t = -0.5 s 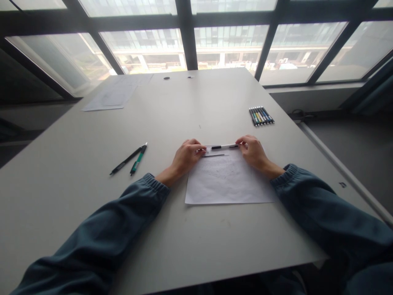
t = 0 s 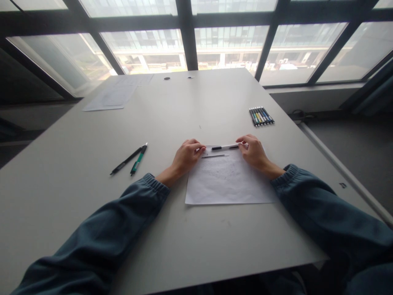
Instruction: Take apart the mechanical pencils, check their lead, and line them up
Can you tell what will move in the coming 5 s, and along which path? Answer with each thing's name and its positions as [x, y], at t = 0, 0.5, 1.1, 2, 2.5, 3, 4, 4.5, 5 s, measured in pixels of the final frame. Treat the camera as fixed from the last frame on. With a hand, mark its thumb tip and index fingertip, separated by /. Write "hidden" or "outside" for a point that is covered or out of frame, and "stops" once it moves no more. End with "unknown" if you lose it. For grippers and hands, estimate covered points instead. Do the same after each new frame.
tiny pen spring: [200, 127] [200, 127] [200, 127] [200, 127] [200, 127] [200, 136] [214, 138] hidden hidden
left hand: [205, 148]/[206, 149] [204, 147]/[206, 149] [195, 126]/[198, 122] [194, 130]/[195, 131] [191, 130]/[193, 132] [199, 137]/[199, 138] [210, 138]/[211, 140] [219, 140]/[218, 131] [203, 149]/[204, 148]

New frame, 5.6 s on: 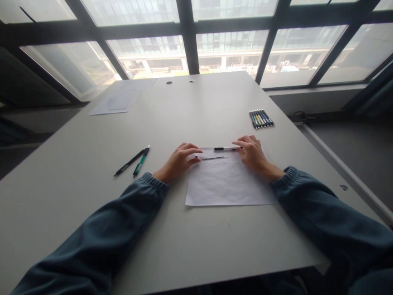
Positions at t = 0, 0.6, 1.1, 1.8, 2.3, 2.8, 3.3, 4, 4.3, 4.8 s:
thin pen refill: [214, 158] [214, 159] [217, 150] [216, 152] [216, 151] [217, 154] [212, 148] [215, 149] [216, 151] [217, 153]
left hand: [200, 159]/[202, 154] [201, 158]/[202, 155] [204, 156]/[205, 157] [203, 152]/[204, 153] [203, 152]/[203, 154] [208, 155]/[208, 153] [196, 154]/[200, 151] [205, 151]/[205, 149] [207, 153]/[207, 151] [210, 156]/[211, 155]
right hand: [237, 148]/[231, 144] [227, 159]/[228, 162] [233, 149]/[232, 153] [232, 150]/[231, 154] [231, 152]/[230, 155] [228, 156]/[226, 158] [231, 151]/[228, 154] [231, 150]/[229, 154] [230, 151]/[228, 155] [230, 154]/[227, 158]

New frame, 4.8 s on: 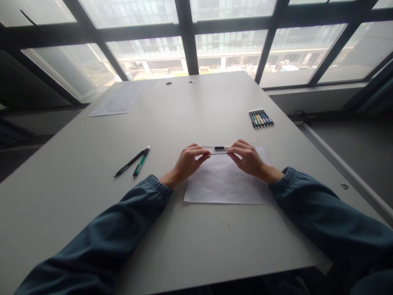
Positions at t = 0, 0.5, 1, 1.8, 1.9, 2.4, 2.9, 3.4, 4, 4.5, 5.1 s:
black and white pen barrel: [226, 147] [226, 147] [229, 149] [236, 143] [235, 144] [228, 150] [225, 152] stops
thin pen refill: [217, 153] [216, 154] [210, 152] [204, 144] [206, 146] [208, 151] hidden hidden hidden hidden hidden
left hand: [210, 156]/[211, 155] [208, 156]/[209, 158] [207, 153]/[207, 155] [200, 147]/[200, 149] [201, 147]/[201, 150] [205, 152]/[205, 154] [209, 153]/[210, 154] [212, 152]/[208, 149] [212, 151]/[209, 151] [212, 153]/[209, 151] [205, 147]/[206, 153]
right hand: [230, 154]/[227, 158] [229, 155]/[225, 156] [233, 150]/[232, 151] [239, 145]/[239, 145] [238, 146]/[238, 146] [231, 151]/[230, 152] [229, 153]/[227, 153] [229, 151]/[227, 152] [229, 152]/[227, 153] stops

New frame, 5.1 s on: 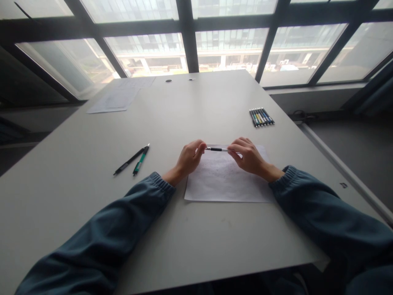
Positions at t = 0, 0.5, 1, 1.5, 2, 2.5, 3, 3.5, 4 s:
left hand: [206, 144]/[207, 151] [211, 149]/[209, 154] [214, 154]/[211, 142] [210, 147]/[205, 160] [212, 152]/[210, 151] [209, 147]/[203, 160] [212, 152]/[209, 152] [211, 149]/[208, 158] [212, 151]/[209, 157]

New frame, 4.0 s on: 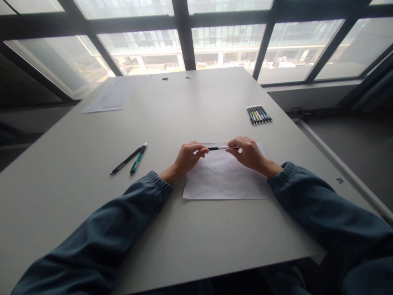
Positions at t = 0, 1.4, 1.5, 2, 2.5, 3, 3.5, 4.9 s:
black and white pen barrel: [223, 147] [242, 146] [241, 140] [243, 140] [242, 140] [241, 139] [236, 146] [223, 141]
small metal pen tip cone: [207, 149] [228, 156] [226, 142] [224, 139] [228, 150] [229, 149] [214, 147] [205, 144]
left hand: [210, 149]/[207, 155] [212, 157]/[216, 150] [214, 162]/[219, 149] [215, 167]/[219, 151] [216, 169]/[220, 153] unknown
right hand: [226, 150]/[228, 150] [247, 127]/[239, 135] [249, 125]/[238, 135] [232, 138]/[230, 139] [228, 143]/[232, 147] [228, 145]/[232, 148] [227, 149]/[222, 146] [241, 135]/[234, 137]

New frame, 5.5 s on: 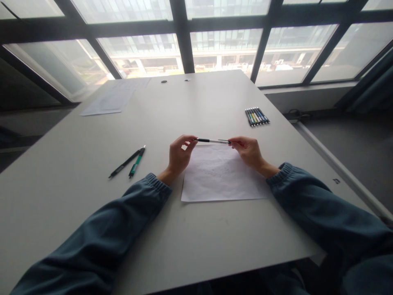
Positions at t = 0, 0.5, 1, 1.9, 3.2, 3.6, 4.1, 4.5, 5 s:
black and white pen barrel: [214, 141] [213, 141] [244, 120] [243, 119] stops
small metal pen tip cone: [196, 139] [195, 139] [233, 114] [239, 112] hidden hidden [239, 111] [240, 111] hidden
left hand: [197, 141]/[197, 140] [195, 140]/[195, 138] [194, 138]/[198, 135] [193, 140]/[199, 149] [196, 141]/[200, 151] stops
right hand: [231, 143]/[228, 142] [231, 144]/[230, 146] [255, 127]/[254, 129] [249, 127]/[250, 129] stops

